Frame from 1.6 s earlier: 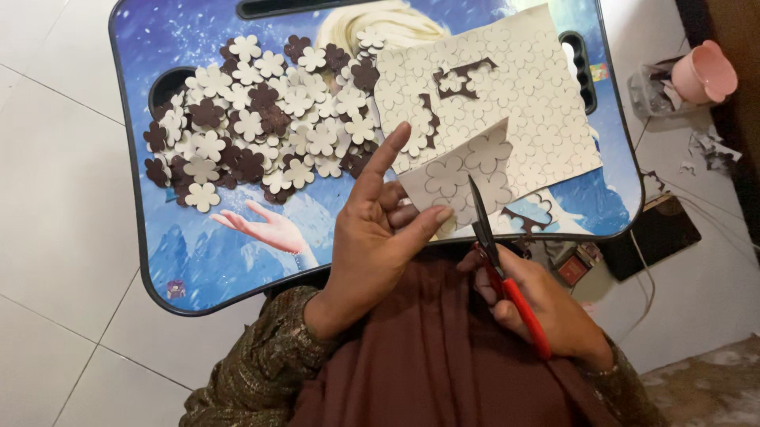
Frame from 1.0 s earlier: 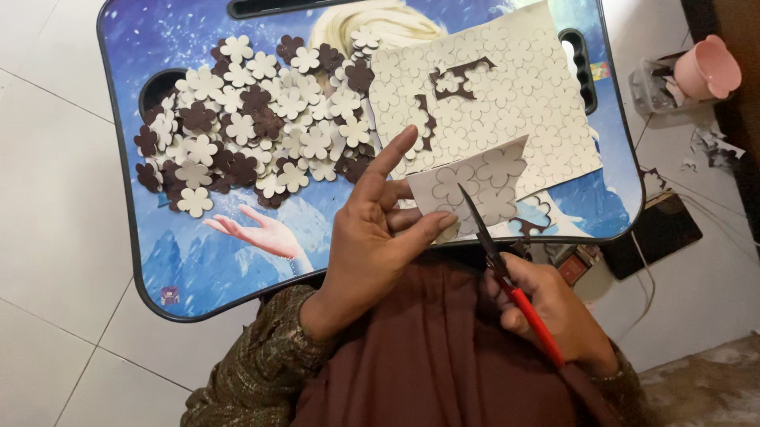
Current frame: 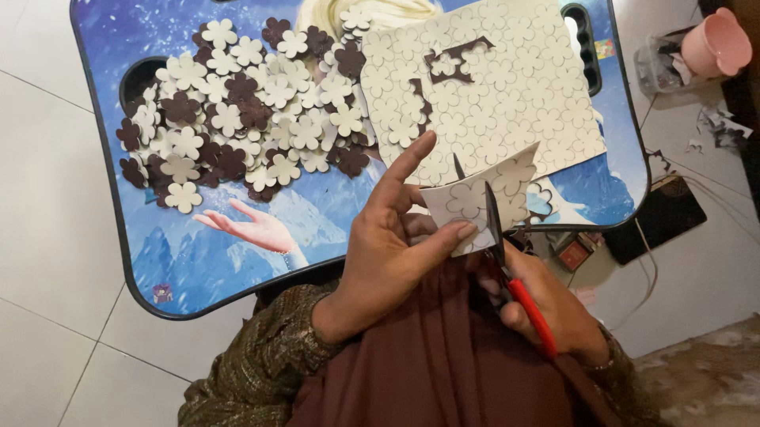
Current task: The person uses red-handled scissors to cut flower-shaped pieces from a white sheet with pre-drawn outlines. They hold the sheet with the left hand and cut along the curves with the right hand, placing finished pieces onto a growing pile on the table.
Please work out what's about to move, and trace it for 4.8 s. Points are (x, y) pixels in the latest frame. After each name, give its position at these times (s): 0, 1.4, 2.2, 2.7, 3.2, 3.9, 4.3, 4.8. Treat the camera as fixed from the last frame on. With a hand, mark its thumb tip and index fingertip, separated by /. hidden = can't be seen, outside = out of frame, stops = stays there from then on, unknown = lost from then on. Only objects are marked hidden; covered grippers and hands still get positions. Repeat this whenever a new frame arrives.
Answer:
red-handled scissors: (503, 263) (517, 260) (517, 258) (516, 262) (509, 257) (512, 250) (491, 235) (573, 201)
small white piece with flower outlines: (473, 204) (494, 214) (486, 224) (484, 237) (461, 240) (475, 240) (448, 205) (476, 238)
left hand: (462, 229)/(423, 138) (480, 219)/(461, 155) (470, 213)/(459, 152) (475, 226)/(463, 151) (464, 228)/(454, 155) (475, 223)/(466, 161) (445, 189)/(429, 133) (469, 231)/(466, 181)
right hand: (513, 310)/(467, 249) (532, 304)/(479, 275) (533, 308)/(482, 261) (539, 313)/(501, 283) (528, 307)/(489, 282) (527, 295)/(481, 269) (497, 269)/(483, 269) (488, 244)/(513, 227)

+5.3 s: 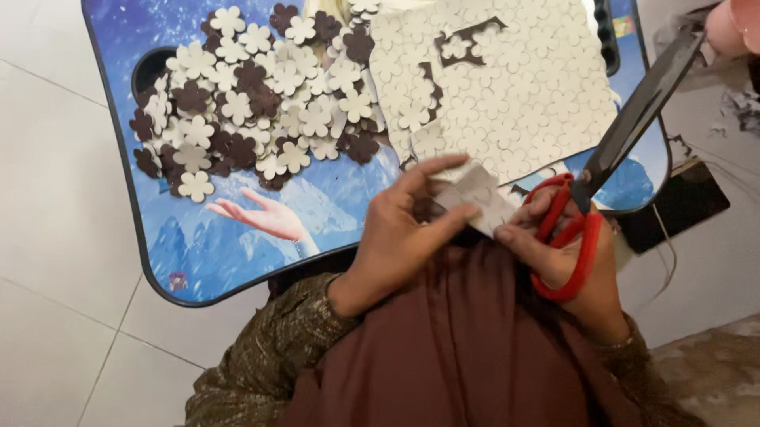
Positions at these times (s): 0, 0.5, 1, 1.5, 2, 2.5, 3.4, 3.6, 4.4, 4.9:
red-handled scissors: (582, 192) (592, 189) (602, 197) (549, 217) (553, 223) (554, 213) (551, 210) (548, 211) (546, 214) (544, 216)
small white piece with flower outlines: (477, 199) (440, 137) (439, 119) (436, 97) (489, 91) (520, 129) (514, 141) (513, 138) (513, 144) (512, 136)
left hand: (474, 214)/(467, 160) (452, 154)/(443, 120) (454, 128)/(440, 66) (428, 86)/(411, 53) (476, 126)/(460, 98) (518, 167)/(490, 111) (528, 177)/(492, 110) (524, 175)/(491, 105) (526, 179)/(489, 106) (517, 178)/(481, 95)
right hand: (505, 232)/(532, 213) (533, 224)/(544, 203) (548, 224)/(558, 205) (522, 254)/(527, 210) (566, 281)/(510, 227) (573, 273)/(503, 217) (563, 271)/(504, 209) (565, 274)/(501, 218) (556, 279)/(502, 207) (566, 284)/(508, 242)

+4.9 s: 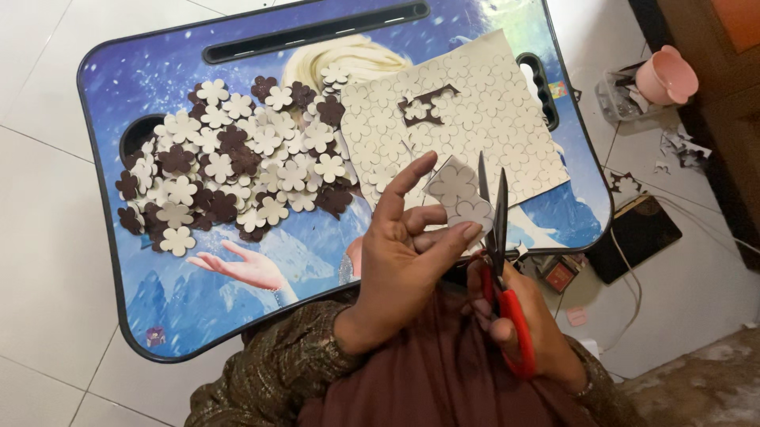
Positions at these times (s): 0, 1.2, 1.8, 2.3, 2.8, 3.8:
red-handled scissors: (496, 263) (494, 264) (492, 267) (481, 269) (478, 272) (489, 269)
small white piece with flower outlines: (460, 196) (458, 204) (465, 195) (475, 197) (474, 202) (487, 209)
left hand: (466, 232)/(431, 161) (470, 236)/(433, 170) (454, 232)/(406, 154) (437, 222)/(380, 140) (430, 216)/(380, 135) (455, 236)/(434, 167)
right hand: (514, 328)/(471, 286) (503, 323)/(459, 271) (508, 332)/(468, 288) (497, 336)/(472, 301) (489, 335)/(477, 305) (509, 330)/(459, 272)

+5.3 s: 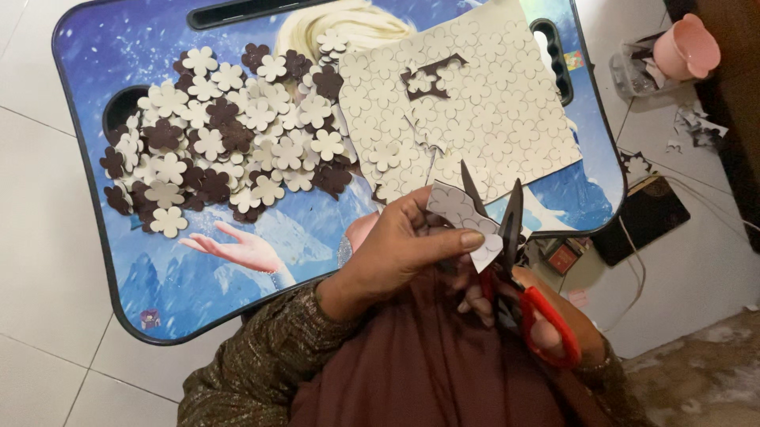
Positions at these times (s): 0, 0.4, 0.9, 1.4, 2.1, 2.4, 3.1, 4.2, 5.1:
small white piece with flower outlines: (465, 221) (466, 228) (472, 234) (474, 235) (467, 218) (473, 231) (469, 228) (482, 203) (494, 211)
left hand: (469, 238)/(471, 218) (480, 241)/(474, 220) (490, 246)/(479, 229) (488, 242)/(481, 230) (478, 231)/(476, 218) (479, 240)/(476, 223) (476, 242)/(464, 200) (472, 236)/(452, 179) (477, 239)/(465, 183)
right hand: (549, 323)/(476, 280) (535, 323)/(466, 283) (527, 336)/(473, 284) (524, 334)/(475, 277) (526, 328)/(475, 270) (523, 329)/(473, 251) (545, 335)/(481, 263) (538, 329)/(486, 288) (535, 328)/(479, 258)

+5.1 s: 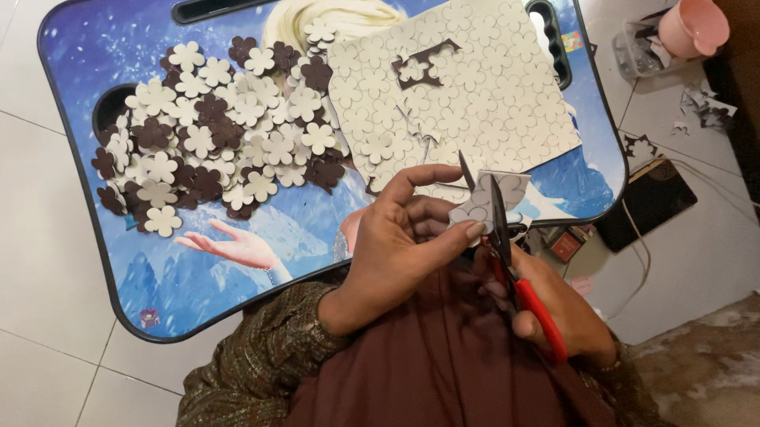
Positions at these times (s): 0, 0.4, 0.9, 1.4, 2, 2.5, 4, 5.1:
small white piece with flower outlines: (487, 200) (491, 205) (490, 218) (485, 220) (488, 195) (486, 200) (498, 213) (488, 222)
left hand: (470, 230)/(457, 172) (459, 222)/(442, 165) (447, 212)/(424, 162) (444, 208)/(422, 162) (480, 223)/(471, 198) (477, 227)/(470, 205) (488, 238)/(484, 206) (459, 217)/(448, 180)
right hand: (529, 319)/(475, 248) (531, 320)/(484, 277) (525, 321)/(497, 294) (525, 320)/(501, 297) (528, 311)/(464, 261) (518, 312)/(466, 246) (529, 322)/(479, 230) (533, 320)/(486, 280)

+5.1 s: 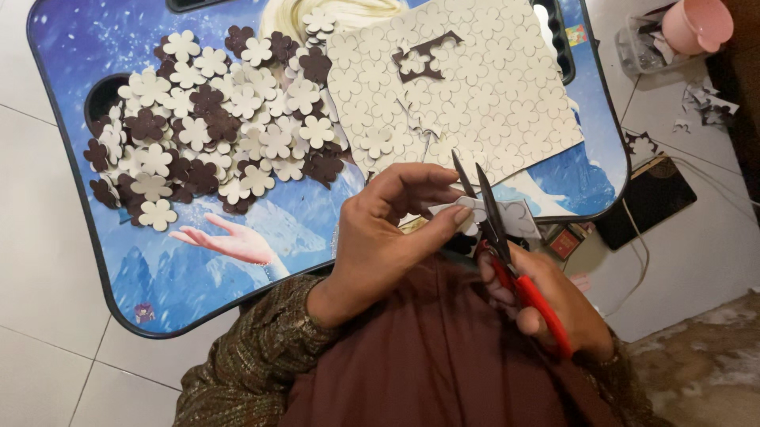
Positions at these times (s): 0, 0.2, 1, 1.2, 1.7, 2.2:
small white piece with flower outlines: (489, 218) (482, 216) (481, 213) (479, 210) (473, 206) (472, 204)
left hand: (460, 213)/(449, 175) (454, 206)/(443, 169) (470, 222)/(454, 160) (466, 216)/(450, 154) (455, 210)/(435, 144) (449, 204)/(423, 140)
right hand: (534, 318)/(485, 277) (536, 313)/(486, 280) (543, 309)/(491, 276) (547, 313)/(492, 278) (539, 320)/(501, 287) (530, 321)/(501, 290)

